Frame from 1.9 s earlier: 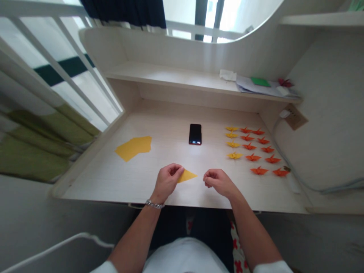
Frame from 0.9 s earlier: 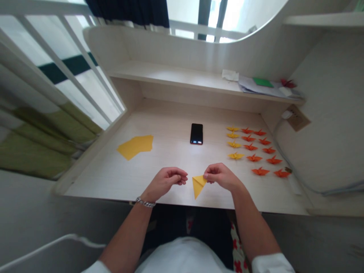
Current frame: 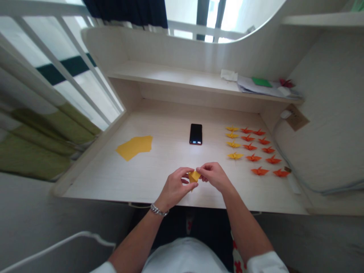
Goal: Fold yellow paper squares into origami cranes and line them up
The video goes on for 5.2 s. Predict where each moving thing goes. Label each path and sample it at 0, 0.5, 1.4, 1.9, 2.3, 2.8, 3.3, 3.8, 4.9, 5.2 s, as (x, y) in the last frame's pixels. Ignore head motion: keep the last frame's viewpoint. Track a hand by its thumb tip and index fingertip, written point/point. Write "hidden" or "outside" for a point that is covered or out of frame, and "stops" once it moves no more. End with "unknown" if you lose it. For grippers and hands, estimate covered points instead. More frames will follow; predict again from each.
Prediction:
folded yellow origami paper: (194, 176) (191, 170) (186, 166) (188, 168) (192, 165) (191, 172) (193, 173) (192, 174) (191, 169) (190, 170)
left hand: (197, 184)/(196, 172) (194, 179)/(192, 168) (189, 171)/(186, 168) (188, 171)/(187, 168) (193, 173)/(189, 170) (187, 167)/(190, 166) (188, 170)/(190, 166) (189, 171)/(190, 167) (190, 173)/(187, 166) (190, 174)/(188, 163)
right hand: (196, 169)/(198, 174) (194, 173)/(195, 171) (189, 180)/(191, 171) (191, 176)/(192, 170) (194, 172)/(194, 164) (196, 174)/(191, 170) (194, 172)/(195, 167) (193, 172)/(194, 169) (196, 171)/(200, 163) (198, 170)/(198, 165)

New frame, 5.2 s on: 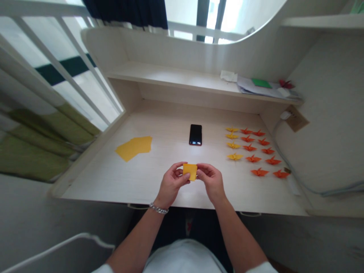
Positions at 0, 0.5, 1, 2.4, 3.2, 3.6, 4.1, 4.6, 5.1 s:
folded yellow origami paper: (190, 171) (190, 174) (191, 175) (192, 177) (194, 172) (197, 167) (199, 162) (202, 159) (200, 157)
left hand: (190, 175)/(187, 164) (194, 178)/(191, 167) (192, 174)/(192, 167) (193, 175)/(192, 169) (195, 167)/(193, 165) (197, 162)/(196, 161) (200, 158)/(199, 157) (200, 159)/(197, 156) (198, 160)/(194, 156)
right hand: (197, 172)/(198, 166) (198, 170)/(197, 169) (197, 173)/(195, 169) (196, 173)/(193, 169) (199, 167)/(198, 166) (200, 165)/(199, 166) (203, 161)/(202, 166) (200, 161)/(199, 165) (197, 163)/(198, 168)

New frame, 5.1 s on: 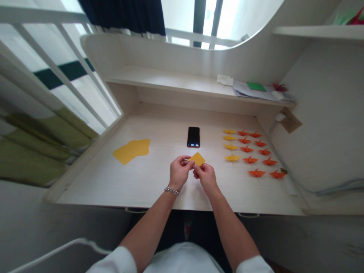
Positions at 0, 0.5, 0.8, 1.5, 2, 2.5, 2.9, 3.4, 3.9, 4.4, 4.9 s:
folded yellow origami paper: (197, 159) (195, 158) (197, 160) (195, 161) (198, 162) (196, 162) (196, 166) (195, 168) (196, 167) (195, 168) (196, 172)
left hand: (195, 162)/(191, 158) (196, 163)/(190, 157) (198, 165)/(192, 158) (198, 166)/(194, 165) (195, 161)/(196, 165) (197, 163)/(196, 163) (197, 161)/(196, 161) (196, 161)/(196, 161) (196, 160)/(195, 161) (196, 161)/(196, 162) (196, 168)/(195, 165)
right hand: (194, 165)/(195, 170) (196, 165)/(196, 170) (203, 161)/(202, 165) (200, 163)/(199, 166) (204, 158)/(201, 164) (195, 166)/(197, 168) (198, 168)/(201, 171) (201, 163)/(200, 165) (205, 159)/(201, 165) (202, 164)/(200, 166) (199, 169)/(197, 165)

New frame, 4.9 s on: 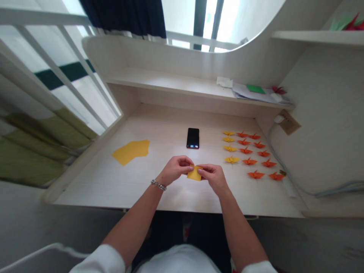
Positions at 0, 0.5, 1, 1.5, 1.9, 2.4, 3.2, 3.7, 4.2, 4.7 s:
folded yellow origami paper: (195, 174) (194, 173) (195, 176) (195, 177) (195, 176) (194, 178) (193, 177) (192, 177) (190, 178) (190, 180)

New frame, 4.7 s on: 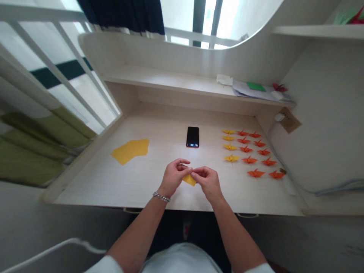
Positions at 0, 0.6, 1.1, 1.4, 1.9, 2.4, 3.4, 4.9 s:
folded yellow origami paper: (189, 179) (191, 179) (191, 176) (191, 175) (190, 173) (191, 174) (192, 180) (193, 161)
left hand: (194, 170)/(190, 164) (195, 170)/(190, 164) (196, 168)/(191, 163) (194, 168)/(190, 163) (193, 168)/(187, 161) (193, 167)/(188, 163) (194, 170)/(188, 163) (196, 167)/(195, 169)
right hand: (193, 174)/(193, 172) (194, 172)/(195, 171) (194, 172)/(198, 170) (195, 171)/(197, 168) (195, 172)/(197, 167) (195, 171)/(195, 176) (195, 173)/(194, 176) (198, 167)/(197, 168)

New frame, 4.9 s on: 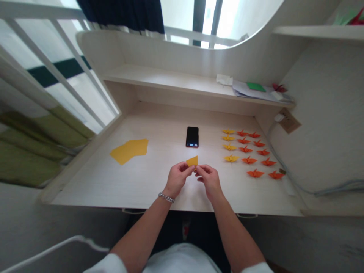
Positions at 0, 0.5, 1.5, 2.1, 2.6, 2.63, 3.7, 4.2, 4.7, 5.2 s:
folded yellow origami paper: (193, 162) (193, 173) (191, 177) stops
left hand: (195, 168)/(195, 169) (196, 174)/(196, 172) (191, 175)/(192, 177) (191, 174)/(191, 175) (190, 176)/(194, 173) (190, 176)/(194, 173) (192, 178)/(192, 171) (192, 182)/(192, 173) (190, 175)/(189, 173) (190, 175)/(188, 171)
right hand: (198, 167)/(196, 168) (197, 173)/(199, 172) (197, 174)/(197, 170) (200, 171)/(197, 170) (194, 173)/(194, 174) (194, 173)/(194, 174) (193, 173)/(192, 174) (193, 173)/(193, 175) (192, 174)/(191, 174) (195, 173)/(195, 169)

